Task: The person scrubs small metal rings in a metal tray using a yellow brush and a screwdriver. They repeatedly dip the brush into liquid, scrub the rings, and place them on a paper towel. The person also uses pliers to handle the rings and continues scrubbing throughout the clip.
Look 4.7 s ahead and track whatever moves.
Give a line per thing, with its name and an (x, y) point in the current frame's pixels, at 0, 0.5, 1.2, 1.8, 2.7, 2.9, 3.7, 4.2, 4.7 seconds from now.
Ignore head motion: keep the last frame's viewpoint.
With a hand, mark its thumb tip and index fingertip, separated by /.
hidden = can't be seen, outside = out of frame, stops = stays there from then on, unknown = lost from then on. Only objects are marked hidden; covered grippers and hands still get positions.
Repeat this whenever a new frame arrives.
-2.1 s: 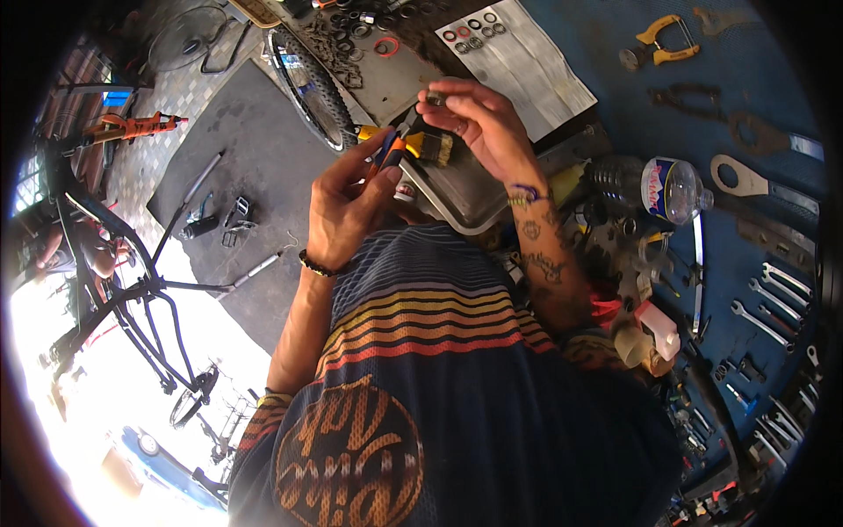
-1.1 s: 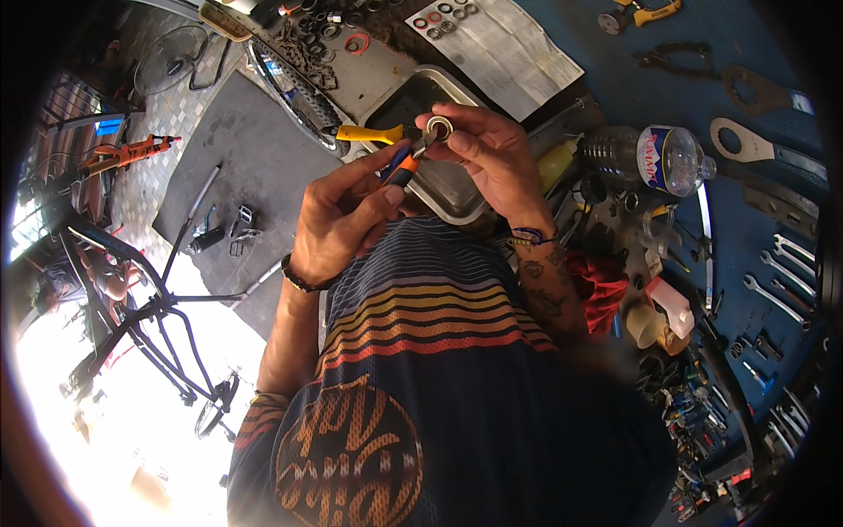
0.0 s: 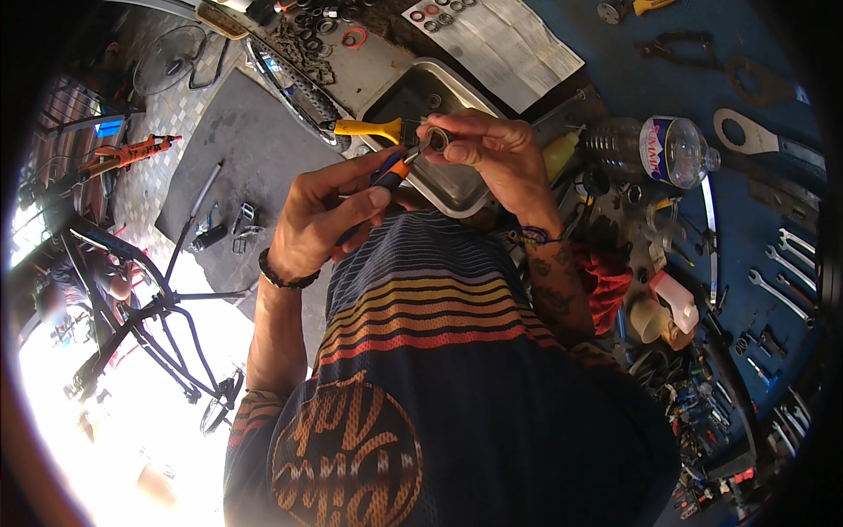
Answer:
blue and orange utility knife: (389, 173) (401, 182) (401, 186) (401, 189) (406, 191) (405, 190) (418, 194) (451, 166) (458, 189)
small metal ring bearing: (436, 138) (451, 134) (453, 136) (455, 143) (459, 145) (458, 150) (476, 154) (549, 174) (520, 164)
left hand: (382, 193)/(392, 153) (412, 206)/(407, 144) (410, 212)/(405, 155) (413, 218)/(406, 152) (417, 220)/(414, 158) (408, 221)/(410, 167) (420, 215)/(428, 153) (455, 176)/(461, 150) (461, 213)/(468, 169)
right hand: (443, 154)/(431, 118) (450, 153)/(448, 114) (454, 155)/(447, 113) (452, 162)/(451, 124) (460, 164)/(463, 129) (460, 175)/(462, 134) (476, 175)/(481, 138) (549, 178)/(548, 173) (529, 175)/(522, 143)

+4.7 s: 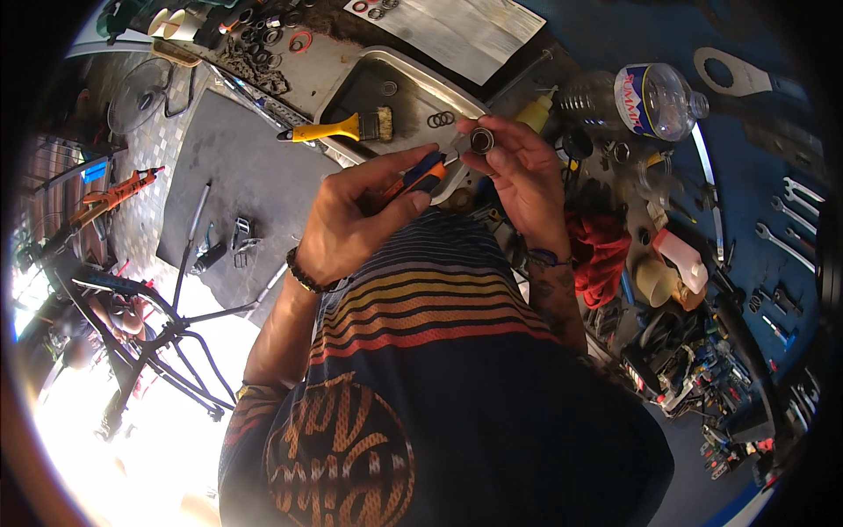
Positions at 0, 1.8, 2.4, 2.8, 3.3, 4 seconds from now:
blue and orange utility knife: (416, 178) (417, 197) (418, 195) (420, 196) (414, 153) (297, 26)
small metal ring bearing: (481, 140) (474, 145) (475, 153) (481, 156) (500, 130) (414, 114)
left hand: (421, 202)/(425, 154) (419, 217)/(420, 159) (424, 220)/(429, 162) (421, 216)/(435, 155) (418, 159)/(420, 133) (300, 32)/(291, 18)
right hand: (492, 149)/(479, 116) (481, 163)/(479, 125) (480, 170)/(478, 131) (484, 175)/(481, 136) (500, 136)/(507, 120) (414, 120)/(412, 105)

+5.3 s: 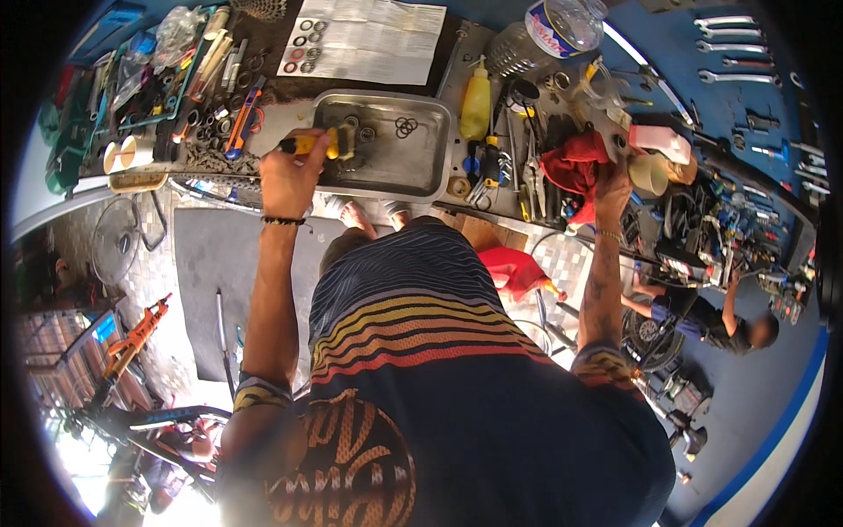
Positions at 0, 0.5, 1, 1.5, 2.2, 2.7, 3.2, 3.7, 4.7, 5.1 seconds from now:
yellow-handled brush: (316, 144) (330, 152) (333, 159) (347, 156) (339, 166) (339, 164) (346, 155) (354, 163) stops
yellow and black screwdriver: (491, 148) (489, 143) (502, 154) (470, 175) (439, 161) (437, 161) (436, 159) (426, 157) (417, 159) (414, 158)
left hand: (329, 136)/(321, 137) (339, 154)/(330, 145) (334, 155)/(326, 150) (350, 158)/(353, 143) (351, 168)/(343, 150) (353, 167)/(347, 149) (354, 161)/(353, 142) (363, 160)/(358, 144) (368, 160)/(360, 150) (360, 156)/(354, 147)
right hand: (599, 160)/(610, 162) (481, 163)/(505, 141) (501, 165)/(514, 147) (493, 195)/(487, 170) (468, 175)/(447, 156) (466, 178)/(445, 158) (466, 174)/(442, 157) (458, 175)/(436, 155) (450, 174)/(427, 155) (449, 174)/(425, 154)

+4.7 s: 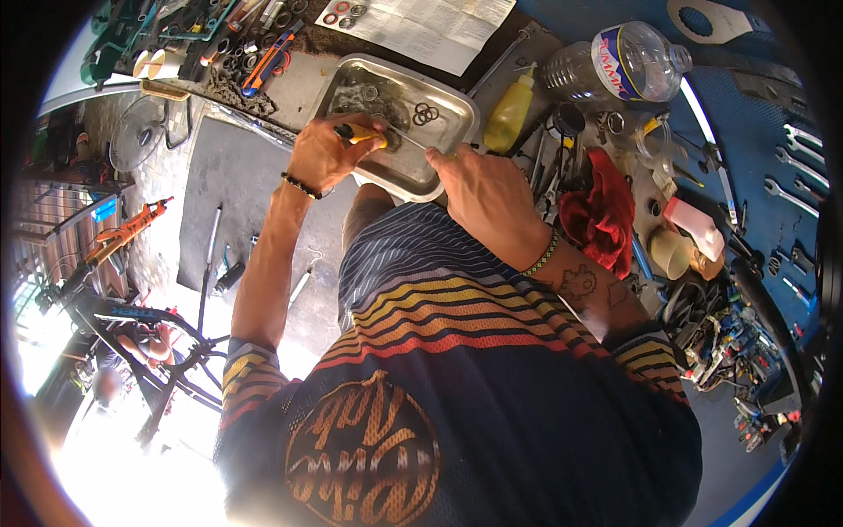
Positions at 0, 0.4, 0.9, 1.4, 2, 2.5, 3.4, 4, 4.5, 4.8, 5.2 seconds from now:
yellow-handled brush: (365, 134) (361, 133) (349, 114) (367, 115) (344, 116) (365, 120) (367, 136) (374, 138) (363, 128) (366, 132) (372, 134)
yellow and black screwdriver: (429, 152) (427, 149) (427, 151) (424, 152) (431, 151) (447, 156) stops
left hand: (376, 137)/(373, 124) (370, 130)/(369, 119) (367, 117)/(359, 108) (368, 112)/(358, 107) (362, 116)/(348, 114) (381, 121)/(373, 117) (382, 136)/(385, 120) (384, 142)/(388, 125) (372, 125)/(368, 122) (378, 123)/(373, 128) (389, 135)/(381, 120)
right hand: (453, 181)/(437, 152) (453, 180)/(435, 151) (450, 181)/(436, 152) (445, 182)/(431, 153) (458, 181)/(439, 152) (477, 183)/(455, 156) (466, 183)/(453, 157) (470, 181)/(454, 155) (467, 178)/(452, 155) (462, 174)/(468, 176) (465, 180)/(450, 154)

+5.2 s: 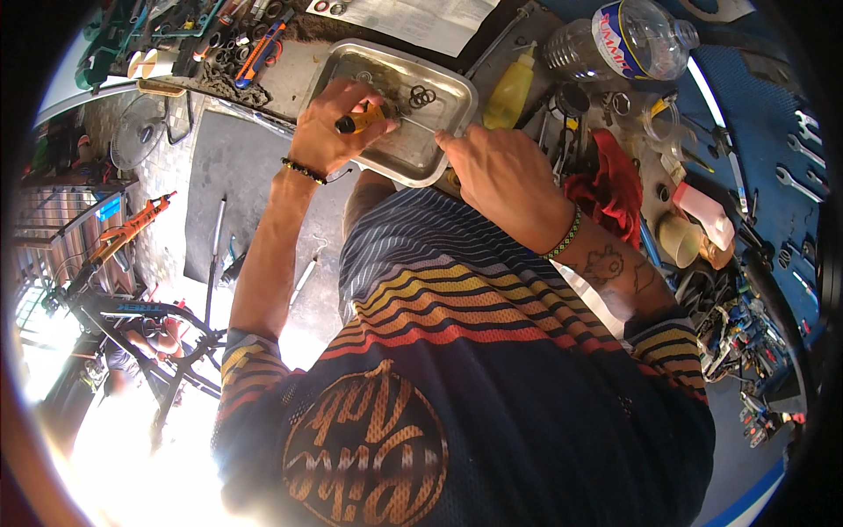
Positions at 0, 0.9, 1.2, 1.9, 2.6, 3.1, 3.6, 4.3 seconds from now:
yellow-handled brush: (366, 120) (360, 103) (366, 118) (358, 107) (362, 113) (358, 105) (360, 110) (354, 104)
yellow and black screwdriver: (439, 134) (438, 134) (437, 132) (436, 134) (435, 132) (435, 133) (434, 132) (438, 103)
right hand: (464, 163)/(447, 137) (463, 160)/(447, 138) (459, 159)/(444, 137) (459, 159)/(445, 137) (457, 160)/(441, 137) (459, 159)/(443, 137) (460, 162)/(441, 136) (467, 113)/(469, 111)

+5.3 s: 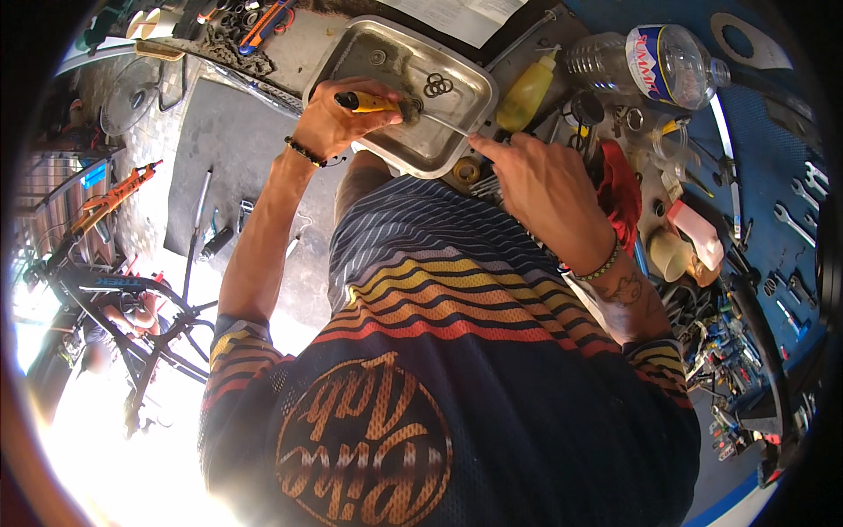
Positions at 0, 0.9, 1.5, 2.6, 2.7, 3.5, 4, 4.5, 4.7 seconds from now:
yellow-handled brush: (373, 103) (384, 105) (382, 99) (391, 82) (390, 83) (396, 71) (396, 84) (384, 88) (377, 83)
left hand: (397, 120)/(394, 101) (407, 117)/(402, 101) (406, 105)/(398, 91) (414, 89)/(385, 89) (412, 89)/(382, 89) (416, 85)/(386, 80) (422, 90)/(394, 95) (396, 90)/(380, 87) (401, 85)/(388, 81)
right hand: (506, 164)/(481, 139) (498, 165)/(478, 139) (492, 163)/(479, 145) (477, 171)/(464, 142) stops

